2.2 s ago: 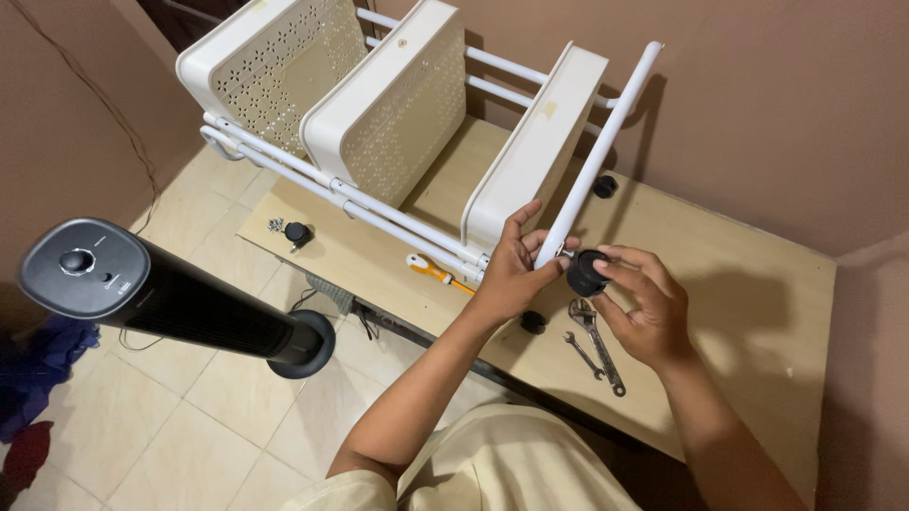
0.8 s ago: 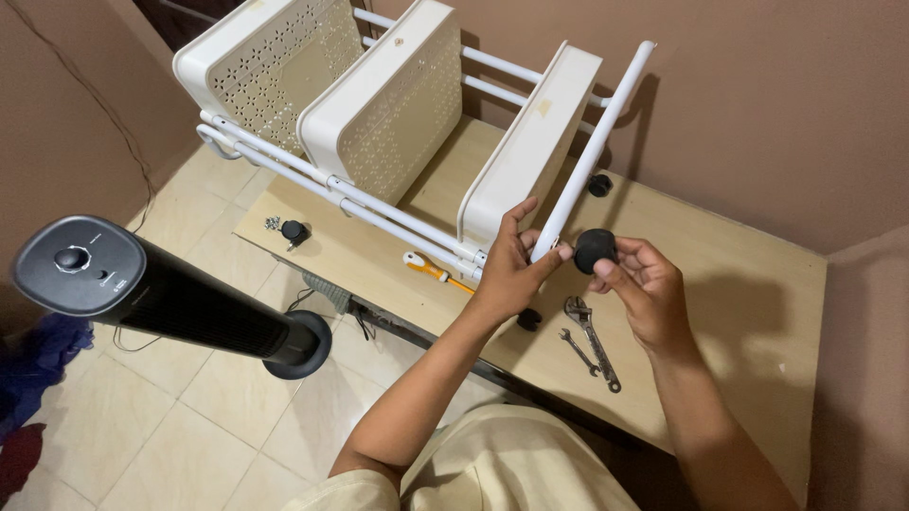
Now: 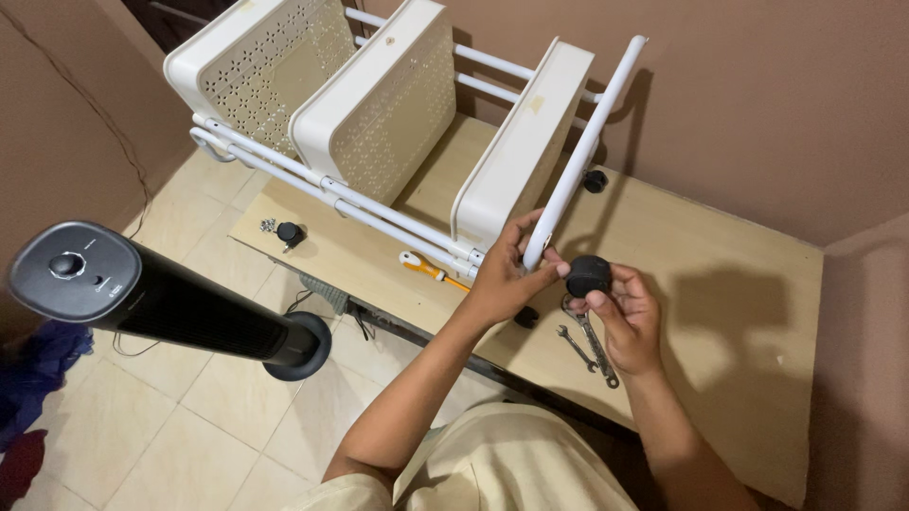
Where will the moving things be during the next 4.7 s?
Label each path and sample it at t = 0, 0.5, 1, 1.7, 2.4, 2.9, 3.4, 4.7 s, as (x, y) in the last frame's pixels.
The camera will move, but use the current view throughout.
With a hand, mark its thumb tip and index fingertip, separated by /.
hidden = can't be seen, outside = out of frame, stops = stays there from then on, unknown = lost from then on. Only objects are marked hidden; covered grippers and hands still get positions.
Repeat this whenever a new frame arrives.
black caster wheel: (588, 277) (549, 314) (458, 296) (323, 263) (312, 231) (306, 238) stops
left hand: (564, 267)/(545, 211) (530, 313)/(515, 284) (421, 306)/(423, 298) (297, 268)/(295, 265) (291, 238)/(289, 240) (293, 250)/(287, 244) (301, 263)/(282, 246) (494, 262)/(475, 227)
right hand: (594, 294)/(597, 269) (570, 322)/(553, 305) (553, 307)/(547, 306) (491, 311)/(504, 303) (476, 299)/(497, 286) (483, 309)/(502, 292) (497, 319)/(512, 303) (524, 324)/(528, 309)

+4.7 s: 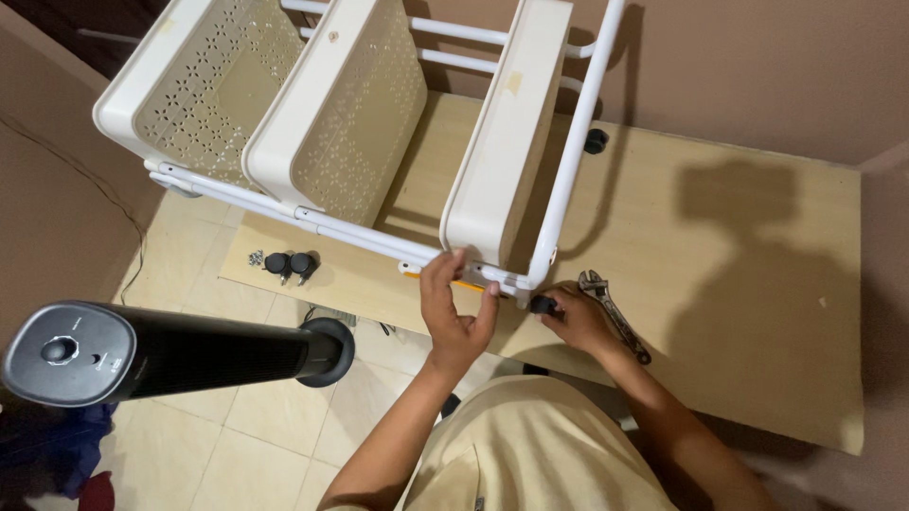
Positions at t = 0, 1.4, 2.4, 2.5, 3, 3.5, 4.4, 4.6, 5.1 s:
white three-tier basket cart: (352, 125) (389, 113) (410, 122) (397, 117) (354, 83) (361, 86) stops
left hand: (491, 283)/(461, 252) (306, 201)/(267, 195) (216, 148)/(226, 155) (183, 121)/(191, 128) outside outside outside (280, 26)/outside (299, 63)/(241, 24)
right hand: (538, 317)/(540, 299) (536, 272)/(551, 258) (683, 177)/(676, 202) (693, 134)/(676, 160) outside outside outside outside outside

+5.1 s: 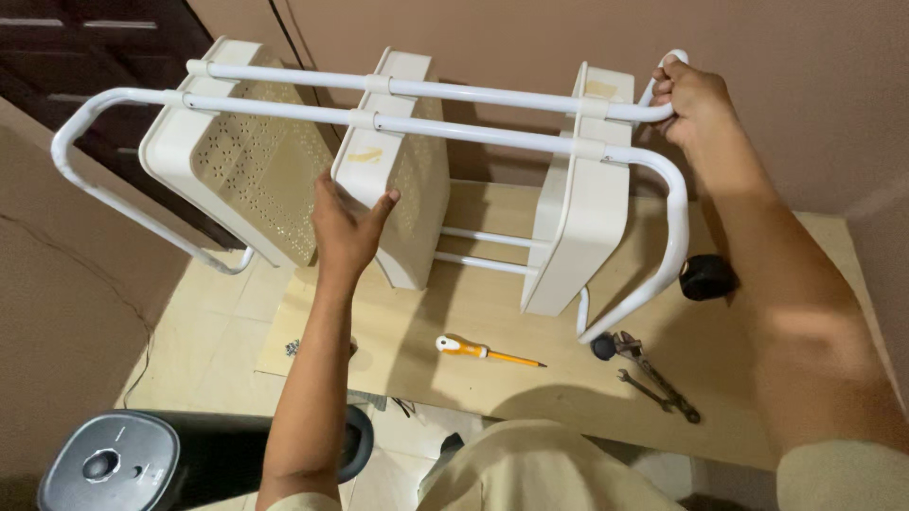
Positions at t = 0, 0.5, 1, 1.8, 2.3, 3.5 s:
adjustable wrench: (655, 376) (655, 376) (655, 376) (655, 376) (668, 363) (669, 305)
left hand: (395, 194)/(340, 163) (406, 197)/(342, 157) (600, 298)/(562, 242) (682, 360)/(656, 326) (561, 376)/(554, 350) (777, 336)/(726, 266)
right hand: (672, 56)/(661, 68) (702, 110)/(670, 128) (724, 294)/(712, 259) (698, 363)/(700, 339) (679, 373)/(689, 364) (724, 331)/(701, 290)

